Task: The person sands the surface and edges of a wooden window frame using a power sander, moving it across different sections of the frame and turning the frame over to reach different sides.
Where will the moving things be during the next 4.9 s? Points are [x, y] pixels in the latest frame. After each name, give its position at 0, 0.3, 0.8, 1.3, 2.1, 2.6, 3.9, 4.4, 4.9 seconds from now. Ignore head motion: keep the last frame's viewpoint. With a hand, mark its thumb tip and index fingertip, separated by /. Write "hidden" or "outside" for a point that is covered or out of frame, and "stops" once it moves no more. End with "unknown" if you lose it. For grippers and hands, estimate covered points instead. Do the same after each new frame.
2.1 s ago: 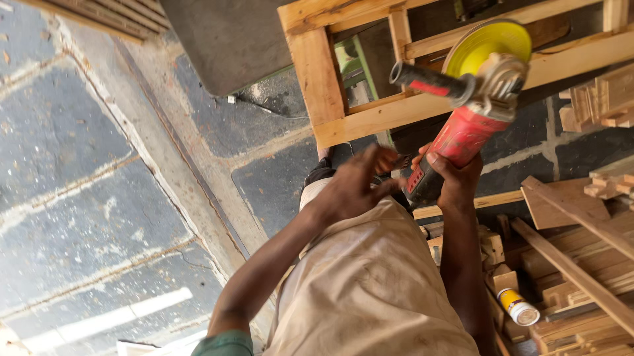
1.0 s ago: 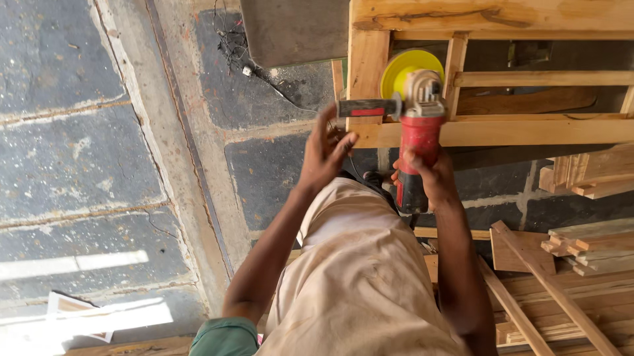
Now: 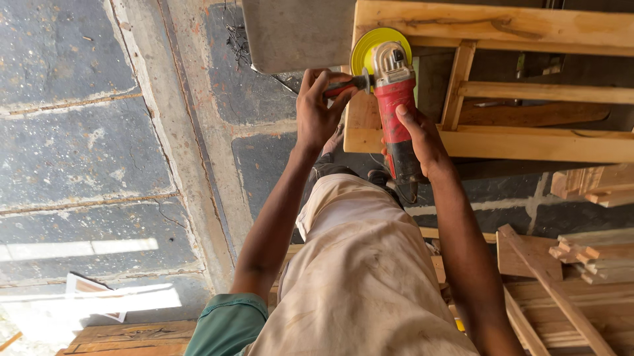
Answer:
red power sander with yellow disc: [395, 97] [400, 113] [406, 135] [467, 161] [404, 68] [412, 98] [490, 46] [507, 36] [587, 37]
left hand: [353, 91]/[346, 78] [359, 111]/[351, 99] [367, 136]/[360, 124] [433, 147]/[429, 135] [361, 65]/[351, 50] [373, 95]/[366, 82] [448, 34]/[440, 19] [470, 26]/[466, 8] [560, 15]/outside
right hand: [402, 107]/[388, 120] [408, 125]/[395, 132] [414, 147]/[401, 153] [470, 171]/[448, 175] [416, 75]/[400, 98] [426, 106]/[410, 126] [508, 54]/[473, 80] [523, 46]/[488, 68] [603, 51]/[557, 63]

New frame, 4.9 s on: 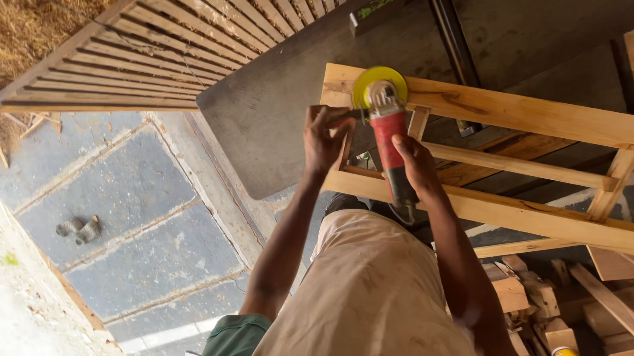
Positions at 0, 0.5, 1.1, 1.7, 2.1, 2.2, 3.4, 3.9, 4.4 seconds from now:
red power sander with yellow disc: [387, 127] [475, 152] [368, 142] [434, 134] [396, 119] [377, 118] [505, 147] [431, 134] [427, 130]
left hand: [352, 122]/[344, 107] [443, 137]/[435, 123] [334, 133]/[328, 121] [402, 114]/[401, 100] [367, 100]/[364, 87] [346, 102]/[341, 90] [476, 126]/[474, 112] [401, 115]/[398, 103] [396, 113]/[392, 101]
right hand: [397, 136]/[389, 143] [484, 165]/[462, 174] [377, 154]/[363, 164] [443, 150]/[422, 155] [404, 135]/[386, 141] [385, 134]/[370, 140] [514, 162]/[485, 169] [441, 146]/[418, 156] [438, 145]/[420, 151]

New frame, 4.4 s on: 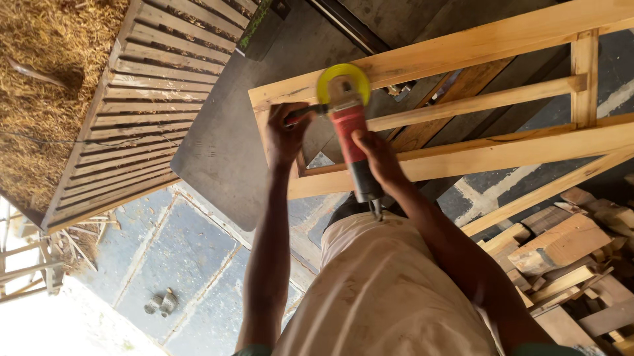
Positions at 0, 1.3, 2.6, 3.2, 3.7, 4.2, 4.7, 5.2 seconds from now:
red power sander with yellow disc: [349, 122] [269, 153] [390, 204] [290, 208] [311, 203] [407, 186] [481, 190] [502, 189]
left hand: [313, 116]/[306, 106] [231, 155]/[220, 148] [357, 191]/[352, 182] [257, 208]/[251, 200] [280, 203]/[274, 196] [373, 172]/[368, 164] [446, 170]/[441, 161] [465, 169]/[458, 158]
right hand: [360, 134]/[354, 143] [281, 165]/[292, 169] [398, 216]/[393, 219] [300, 218]/[299, 225] [314, 213]/[322, 215] [414, 198]/[406, 206] [491, 202]/[471, 207] [512, 206]/[492, 213]

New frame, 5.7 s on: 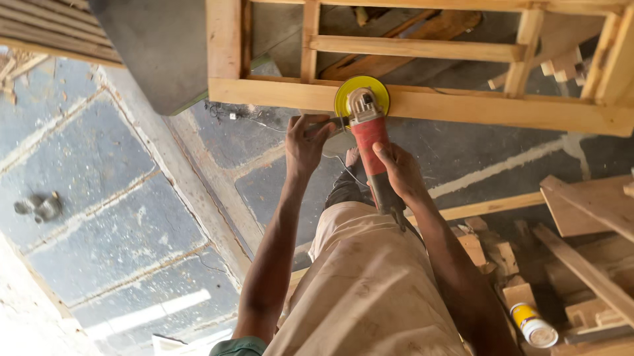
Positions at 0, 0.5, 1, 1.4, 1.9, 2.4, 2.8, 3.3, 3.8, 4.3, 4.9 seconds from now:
red power sander with yellow disc: [369, 133] [277, 128] [377, 151] [437, 172] [511, 195] [616, 205] [566, 153] [479, 92] [485, 82] [588, 69] outside
wooden window frame: [416, 48] [416, 48] [416, 48] [416, 48] [416, 48] [382, 78] [375, 20] [380, 8] stops
left hand: [332, 125]/[324, 116] [241, 138]/[237, 132] [339, 151]/[331, 143] [400, 170]/[390, 160] [458, 185]/[436, 168] [393, 146]/[387, 111] [398, 95]/[390, 57] [415, 111]/[403, 96] [444, 106]/[430, 102] [543, 75]/[527, 65] [613, 56]/[601, 43]
right hand: [379, 144]/[373, 156] [285, 140]/[296, 148] [381, 160]/[382, 161] [446, 183]/[436, 186] [504, 215]/[497, 208] [597, 224]/[585, 209] [555, 173]/[546, 164] [493, 109]/[482, 102] [511, 84]/[494, 95] [599, 76]/[572, 88] outside/[630, 101]

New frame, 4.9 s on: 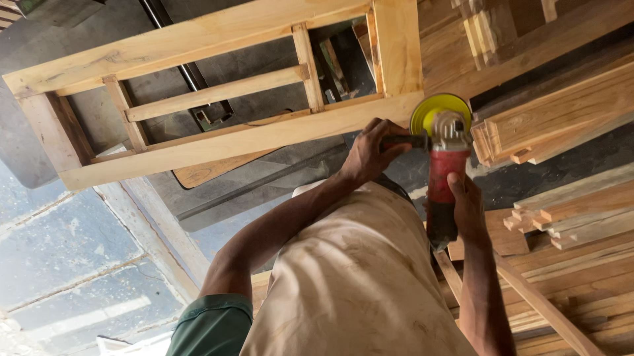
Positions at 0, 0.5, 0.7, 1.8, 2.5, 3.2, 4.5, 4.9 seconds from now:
red power sander with yellow disc: [448, 163] [412, 112] [409, 71] [409, 175] [411, 17] [404, 166] [262, 78] [234, 81]
left hand: [407, 149]/[402, 134] [375, 98]/[366, 86] [370, 60]/[362, 48] [378, 159]/[371, 144] [372, 7]/outside [374, 145]/[370, 132] [222, 52]/[214, 38] [195, 60]/[186, 47]
right hand: [453, 172]/[438, 178] [419, 123]/[408, 135] [416, 82]/[404, 101] [415, 181]/[403, 182] [417, 36]/[402, 62] [410, 178]/[396, 183] [255, 100]/[257, 99] [226, 104]/[231, 108]

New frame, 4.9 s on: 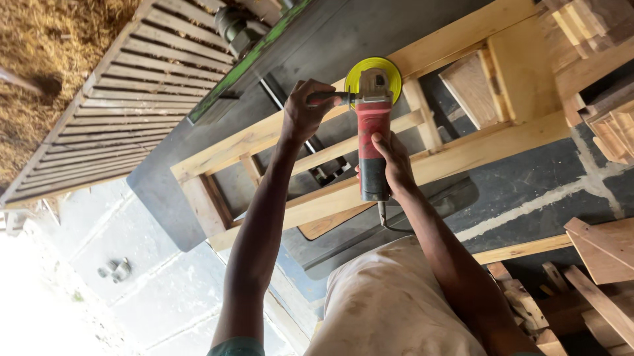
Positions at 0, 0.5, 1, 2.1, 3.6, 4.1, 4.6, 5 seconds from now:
red power sander with yellow disc: [373, 115] [337, 127] [277, 153] [158, 189] [251, 185] [189, 225] [195, 222] [218, 207]
wooden window frame: [337, 151] [337, 151] [337, 151] [337, 151] [282, 204] [247, 216] [285, 196] [295, 188]
left hand: [337, 101]/[329, 91] [301, 116]/[294, 108] [247, 146]/[239, 140] [144, 204]/[141, 204] [250, 224]/[248, 226] [187, 256]/[180, 256] [204, 250]/[227, 250] [205, 247]/[231, 247]
right hand: [376, 134]/[368, 138] [338, 145]/[335, 148] [278, 171]/[283, 173] [156, 190]/[186, 198] [249, 207]/[262, 199] [186, 238]/[205, 231] [191, 233]/[212, 229] [216, 218]/[233, 217]

